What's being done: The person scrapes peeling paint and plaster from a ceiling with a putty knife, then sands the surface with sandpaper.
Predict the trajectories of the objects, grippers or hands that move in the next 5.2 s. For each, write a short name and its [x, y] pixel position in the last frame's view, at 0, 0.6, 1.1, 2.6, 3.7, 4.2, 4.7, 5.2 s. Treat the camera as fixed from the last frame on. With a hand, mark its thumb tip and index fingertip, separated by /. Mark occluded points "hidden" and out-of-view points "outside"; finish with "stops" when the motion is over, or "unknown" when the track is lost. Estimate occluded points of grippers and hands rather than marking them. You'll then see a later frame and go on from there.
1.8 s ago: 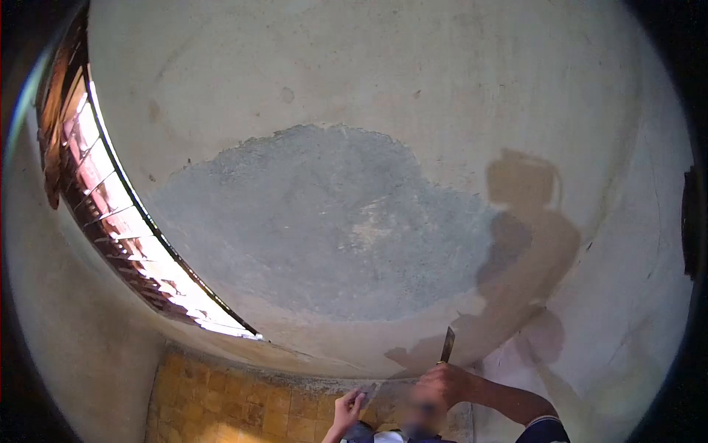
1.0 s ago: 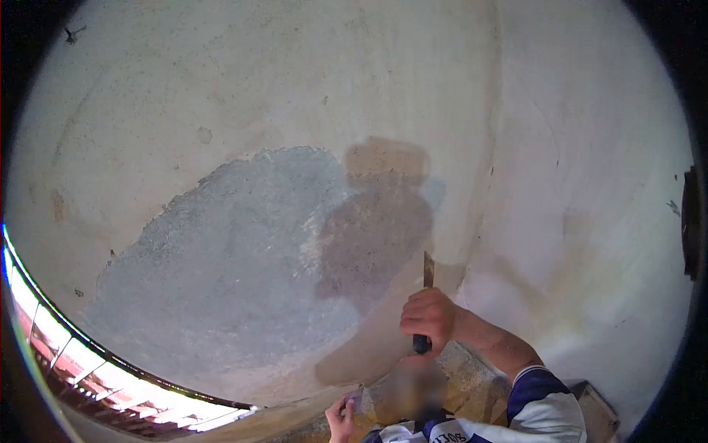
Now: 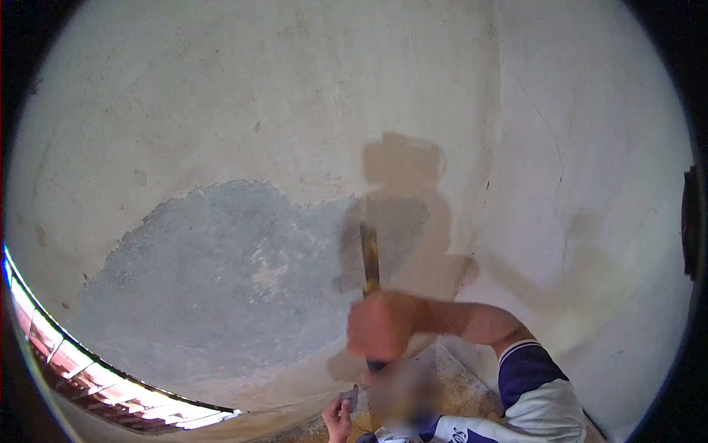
putty knife with black and yellow handle: [372, 290] [387, 291] [387, 322] [404, 299] [284, 288] [352, 344] [379, 255] [385, 333]
folded gray sandpaper: [348, 400] hidden hidden hidden [328, 426] [321, 428] [350, 413] [369, 412]
left hand: [346, 401]/[345, 396] [359, 399]/[356, 392] [360, 401]/[360, 396] [345, 416]/[345, 413] [317, 425]/[317, 422] [317, 426]/[318, 423] [346, 415]/[345, 410] [368, 415]/[364, 412]
right hand: [362, 377]/[373, 342] [400, 375]/[399, 344] [414, 407]/[407, 378] [391, 373]/[403, 350] [262, 356]/[275, 347] [333, 426]/[352, 391] [380, 348]/[385, 311] [423, 402]/[410, 374]

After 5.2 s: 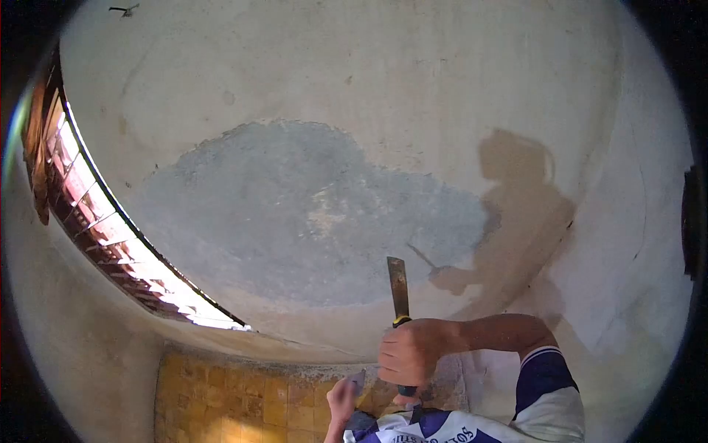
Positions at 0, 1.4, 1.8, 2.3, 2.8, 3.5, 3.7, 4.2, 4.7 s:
putty knife with black and yellow handle: [402, 318] [418, 272] [426, 252] [419, 281] [405, 364] [401, 383] [413, 365] [391, 320] [395, 322]
folded gray sandpaper: [355, 382] [355, 381] [357, 383] [350, 386] [309, 365] [299, 351] [303, 351] [320, 374] [337, 381]
left hand: [352, 385]/[351, 380] [351, 383]/[351, 380] [352, 386]/[352, 380] [347, 387]/[346, 381] [303, 362]/[306, 359] [301, 351]/[301, 345] [303, 350]/[303, 344] [319, 376]/[316, 370] [336, 381]/[331, 376]
right hand: [395, 398]/[400, 367] [388, 360]/[400, 331] [389, 344]/[402, 316] [390, 367]/[400, 334] [390, 370]/[406, 362] [400, 384]/[410, 380] [394, 362]/[404, 364] [367, 347]/[387, 353] [371, 348]/[377, 345]

